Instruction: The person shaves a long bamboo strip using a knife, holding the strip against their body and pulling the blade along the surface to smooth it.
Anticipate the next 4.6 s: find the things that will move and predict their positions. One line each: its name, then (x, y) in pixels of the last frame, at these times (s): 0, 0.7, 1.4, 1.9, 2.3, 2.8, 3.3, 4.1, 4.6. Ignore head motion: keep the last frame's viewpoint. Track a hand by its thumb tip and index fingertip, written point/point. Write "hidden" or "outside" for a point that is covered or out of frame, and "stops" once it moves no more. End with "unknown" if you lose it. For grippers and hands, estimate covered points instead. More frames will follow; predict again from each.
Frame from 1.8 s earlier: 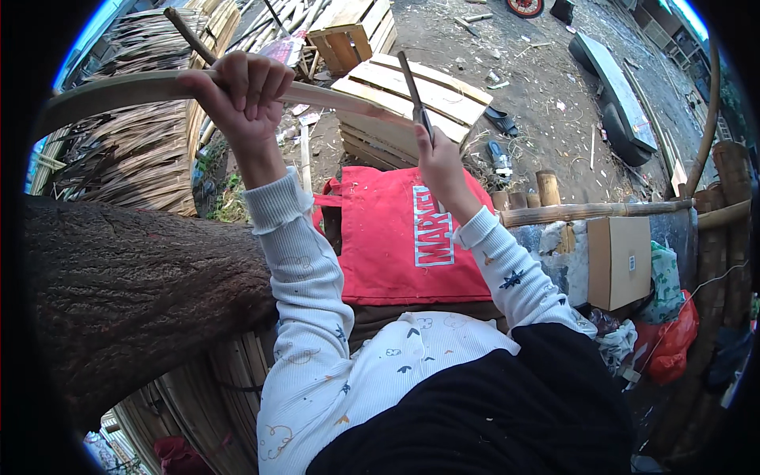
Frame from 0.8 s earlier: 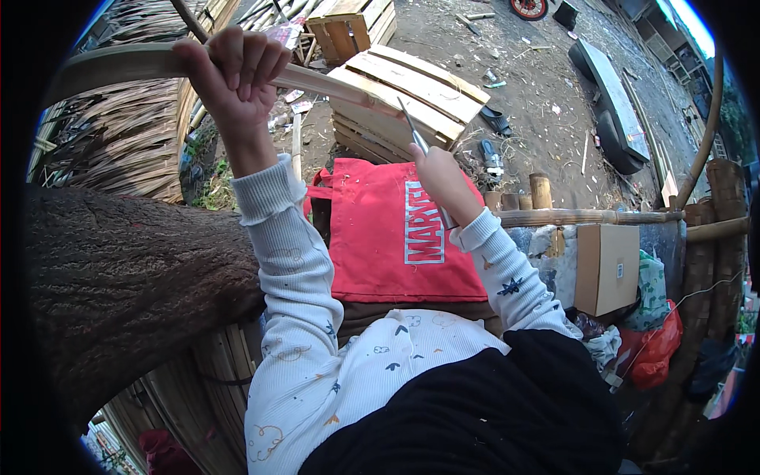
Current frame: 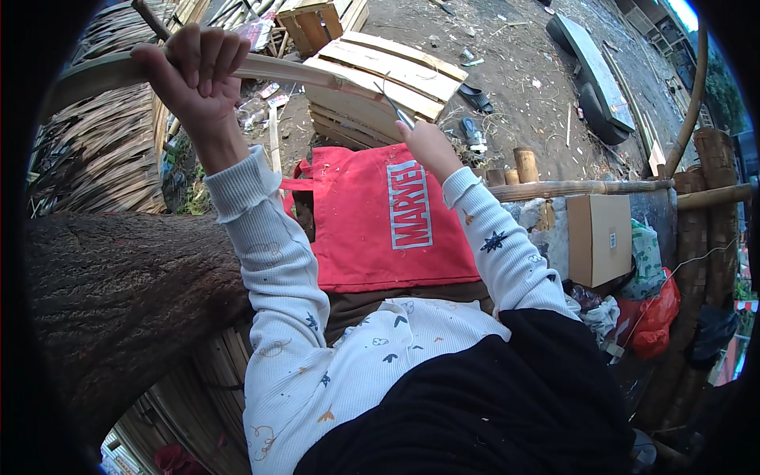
long bamboo strip: hidden hidden (255, 67) (259, 72) (250, 64) (262, 65) (261, 67) (238, 83) (233, 83)
knife with metal handle: (405, 118) (405, 110) (410, 111) (413, 117) (412, 113) (415, 116) (420, 117) (420, 129) (417, 125)
right hand: (400, 120)/(416, 136) (399, 112)/(413, 123) (404, 111)/(418, 121) (407, 113)/(421, 125) (407, 114)/(420, 122) (412, 114)/(425, 124) (419, 112)/(419, 133) (427, 140)/(429, 139) (425, 138)/(428, 136)

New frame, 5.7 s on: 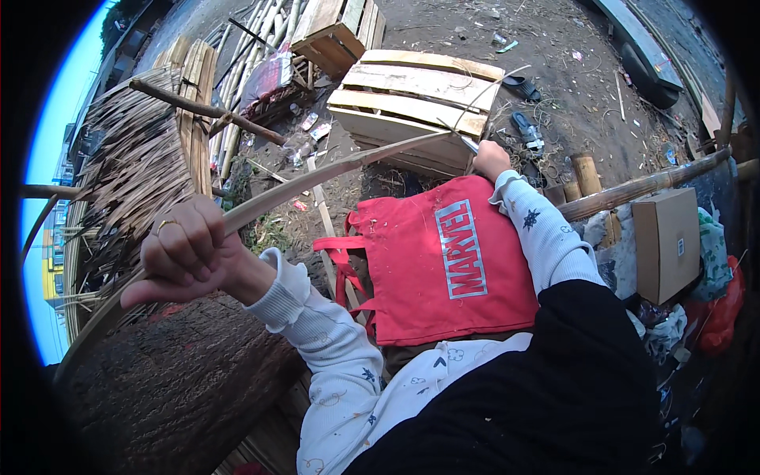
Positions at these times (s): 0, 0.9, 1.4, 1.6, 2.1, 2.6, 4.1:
long bamboo strip: (233, 220) (232, 215) (228, 218) (231, 212) (246, 208) (246, 211) (235, 194)
knife with metal handle: (470, 144) (463, 137) (478, 149) (477, 148) (442, 134) (425, 146) (409, 146)
left hand: (121, 303)/(179, 273) (118, 304)/(175, 276) (118, 302)/(174, 277) (121, 290)/(177, 265) (129, 262)/(190, 243) (129, 248)/(193, 234) (119, 260)/(178, 242)
right hand: (480, 152)/(481, 148) (461, 146)/(472, 142) (476, 148)/(489, 155) (476, 145)/(488, 153) (441, 140)/(460, 146) (424, 157)/(432, 150) (409, 158)/(417, 158)

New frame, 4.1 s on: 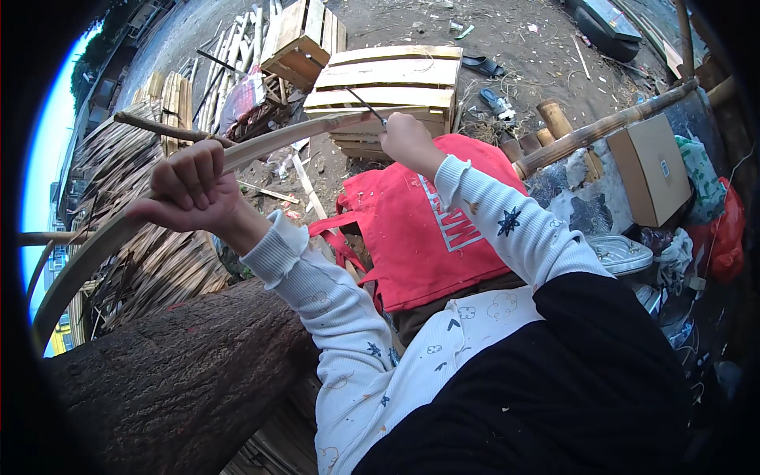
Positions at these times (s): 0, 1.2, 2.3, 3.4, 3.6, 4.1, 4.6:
long bamboo strip: (235, 156) (237, 162) (232, 163) (235, 161) (246, 167) (262, 184) (246, 171)
knife with metal handle: (385, 123) (390, 129) (370, 138) (372, 137) (388, 145) (402, 133) (404, 128)
left hand: (127, 222)/(183, 203) (127, 224)/(182, 209) (128, 228)/(183, 211) (126, 206)/(181, 211) (136, 236)/(179, 214) (161, 272)/(195, 227) (148, 238)/(186, 226)
right hand: (386, 134)/(394, 134) (397, 137)/(400, 135) (361, 140)/(373, 148) (371, 145)/(387, 156) (382, 148)/(396, 158) (407, 139)/(412, 142) (401, 139)/(414, 145)

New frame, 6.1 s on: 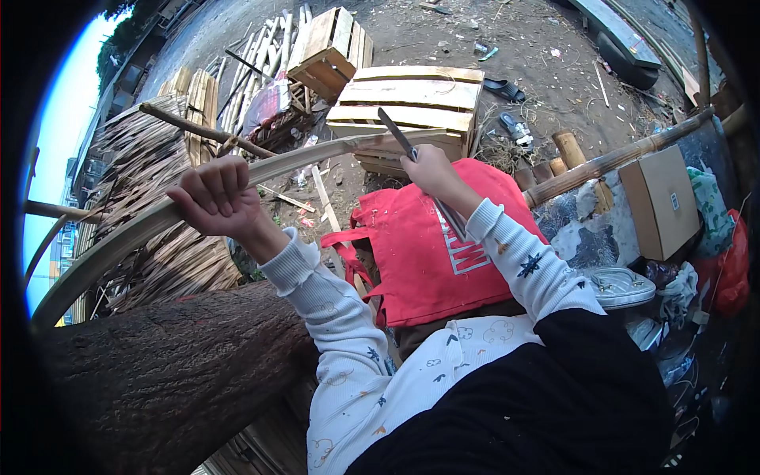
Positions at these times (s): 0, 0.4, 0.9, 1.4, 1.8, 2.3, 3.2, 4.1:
long bamboo strip: (259, 170) (250, 170) (187, 217) (268, 203) (275, 213) (277, 211) (276, 214) (283, 216)
knife with metal handle: (412, 154) (399, 118) (400, 156) (403, 164) (398, 154) (391, 161) (400, 174) (398, 151)
left hand: (160, 191)/(203, 207) (159, 188)/(202, 206) (190, 210)/(223, 209) (199, 253)/(228, 236) (204, 270)/(229, 253) (204, 245)/(231, 251) (209, 253)/(230, 257) (222, 250)/(236, 257)
right hand: (402, 155)/(414, 168) (394, 122)/(402, 131) (392, 157)/(404, 163) (397, 161)/(407, 167) (395, 142)/(404, 162) (392, 162)/(402, 171) (401, 180)/(408, 177) (418, 155)/(415, 150)

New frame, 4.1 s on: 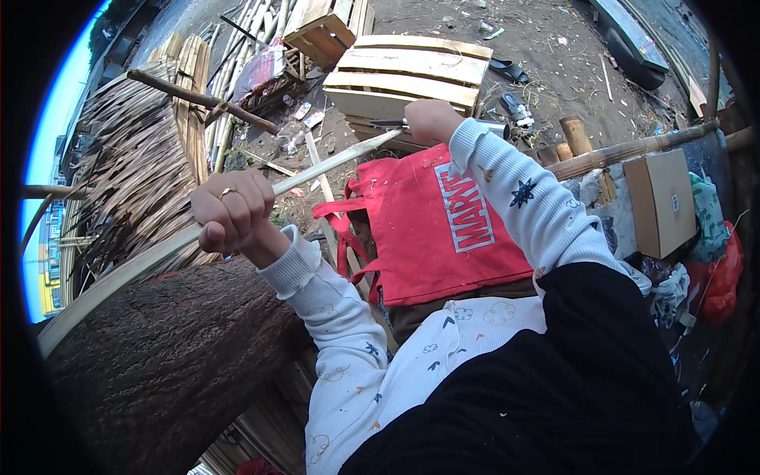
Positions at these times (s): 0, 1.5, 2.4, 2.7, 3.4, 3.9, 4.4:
knife with metal handle: (401, 123) (406, 127) (441, 122) (402, 126) (413, 151) (408, 158) (419, 133)
left hand: (209, 228)/(224, 234) (205, 211)/(219, 226) (207, 218)/(219, 226) stops
right hand: (423, 129)/(420, 124) (425, 138)/(423, 133) (444, 126)/(450, 127) (405, 129)/(410, 143) (411, 147)/(417, 148) (404, 152)/(410, 158) (415, 130)/(423, 141)

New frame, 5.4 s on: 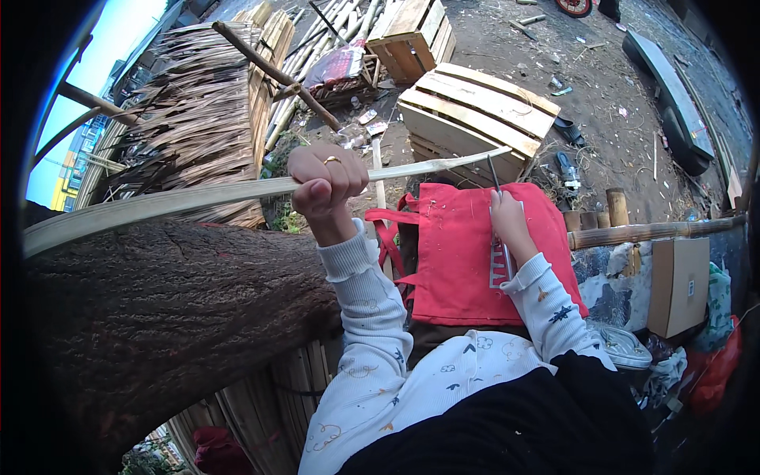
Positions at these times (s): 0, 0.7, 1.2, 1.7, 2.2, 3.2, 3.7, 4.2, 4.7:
knife with metal handle: (499, 195) (486, 202) (485, 199) (476, 195) (561, 99) (512, 142) (500, 199) (489, 205) (484, 194)
left hand: (323, 176)/(318, 194) (317, 178)/(310, 200) (308, 179)/(300, 199) (312, 186)/(305, 199) (310, 183)/(307, 186) (318, 179)/(312, 192) (322, 189)/(314, 199) (318, 191)/(309, 201) (314, 191)/(308, 200)
right hand: (490, 186)/(497, 197) (479, 198)/(486, 210) (480, 195)/(485, 207) (479, 198)/(491, 198) (563, 112)/(534, 100) (509, 144)/(522, 162) (492, 203)/(503, 206) (482, 212)/(492, 212) (477, 196)/(484, 198)

